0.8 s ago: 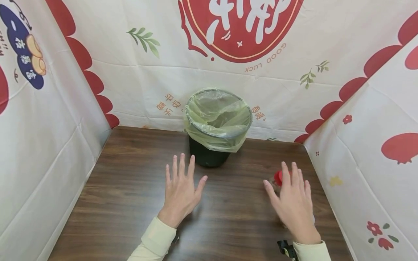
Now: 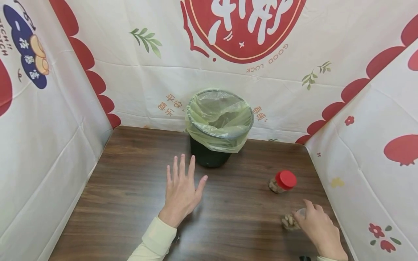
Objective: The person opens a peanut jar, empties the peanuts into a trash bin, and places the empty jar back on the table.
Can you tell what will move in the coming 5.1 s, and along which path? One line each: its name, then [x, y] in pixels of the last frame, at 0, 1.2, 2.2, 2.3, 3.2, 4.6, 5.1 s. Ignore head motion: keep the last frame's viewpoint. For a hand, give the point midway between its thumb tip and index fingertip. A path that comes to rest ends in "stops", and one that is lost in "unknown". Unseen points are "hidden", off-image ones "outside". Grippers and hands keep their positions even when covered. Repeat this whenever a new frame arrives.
slim clear plastic jar: [293, 220] [285, 197] [219, 168] [212, 169] [202, 167] stops
translucent plastic lid: [302, 215] [295, 194] [233, 168] [227, 168] [216, 165] [218, 166] [220, 169]
left hand: [206, 166] [204, 165] [213, 169] [213, 170] [204, 165] stops
right hand: [305, 207] [300, 190] [233, 165] [225, 166] [217, 163] [220, 166] [223, 164]

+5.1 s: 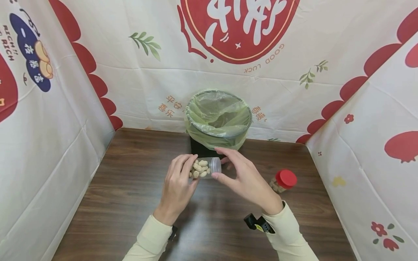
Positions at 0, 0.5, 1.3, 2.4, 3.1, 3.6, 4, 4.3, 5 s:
slim clear plastic jar: [202, 167] [202, 168] [202, 168] [193, 161] [186, 160] [184, 159] [180, 157] [173, 149] [166, 119]
translucent plastic lid: [216, 166] [217, 166] [217, 166] [248, 156] [315, 162] [299, 192] [293, 197] [296, 199] [296, 199]
left hand: [205, 165] [205, 165] [205, 164] [198, 162] [195, 160] [193, 160] [189, 159] [181, 150] [178, 122]
right hand: [220, 163] [218, 167] [219, 164] [251, 157] [316, 159] [308, 189] [299, 196] [309, 187] [310, 142]

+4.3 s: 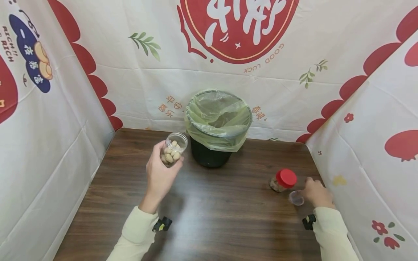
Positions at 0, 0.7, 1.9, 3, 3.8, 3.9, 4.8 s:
slim clear plastic jar: [173, 149] [167, 120] [192, 92] [195, 89] [202, 89] [202, 87] [204, 84]
left hand: [182, 150] [178, 122] [195, 91] [196, 86] [207, 84] [207, 85] [210, 79]
right hand: [309, 187] [311, 141] [257, 95] [252, 105] stops

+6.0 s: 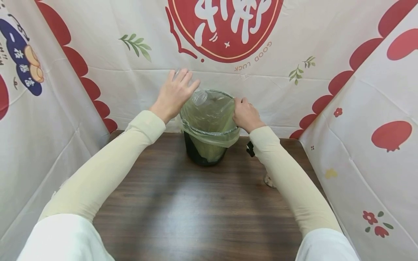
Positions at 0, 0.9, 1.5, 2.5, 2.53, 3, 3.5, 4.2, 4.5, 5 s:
slim clear plastic jar: [196, 91] [194, 71] [182, 74] [162, 133] [160, 134] [150, 148] [148, 162] stops
left hand: [198, 87] [193, 62] [181, 69] [171, 130] [170, 131] [161, 147] [156, 160] [156, 165] [156, 159] [165, 144]
right hand: [243, 104] [244, 93] [238, 102] [246, 136] [246, 137] [245, 155] [246, 165] [242, 169] [243, 169] [240, 168]

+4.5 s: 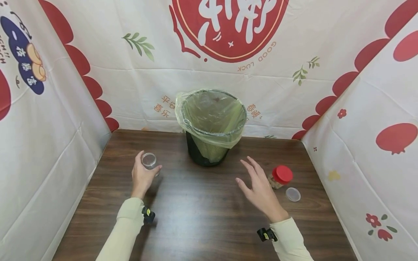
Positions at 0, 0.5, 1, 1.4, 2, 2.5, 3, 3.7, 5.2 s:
wide clear peanut jar: [276, 180] [276, 180] [276, 180] [276, 180] [276, 180] [274, 180] [274, 179] [273, 176] [212, 173]
red screw lid: [283, 174] [283, 174] [283, 174] [283, 174] [283, 174] [280, 173] [278, 172] [278, 169] [226, 174]
left hand: [158, 159] [167, 144] [185, 149] [190, 156] [189, 159] [188, 160] [186, 159] [181, 154] [215, 170]
right hand: [246, 170] [242, 169] [243, 169] [255, 166] [288, 157] [287, 171] [286, 173] [286, 168] [232, 170]

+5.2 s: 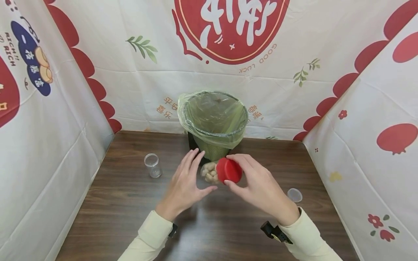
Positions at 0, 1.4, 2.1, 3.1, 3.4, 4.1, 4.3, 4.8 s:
wide clear peanut jar: [214, 172] [207, 171] stops
red screw lid: [229, 170] [220, 170] stops
right hand: [233, 170] [224, 167] [222, 171] [223, 168] stops

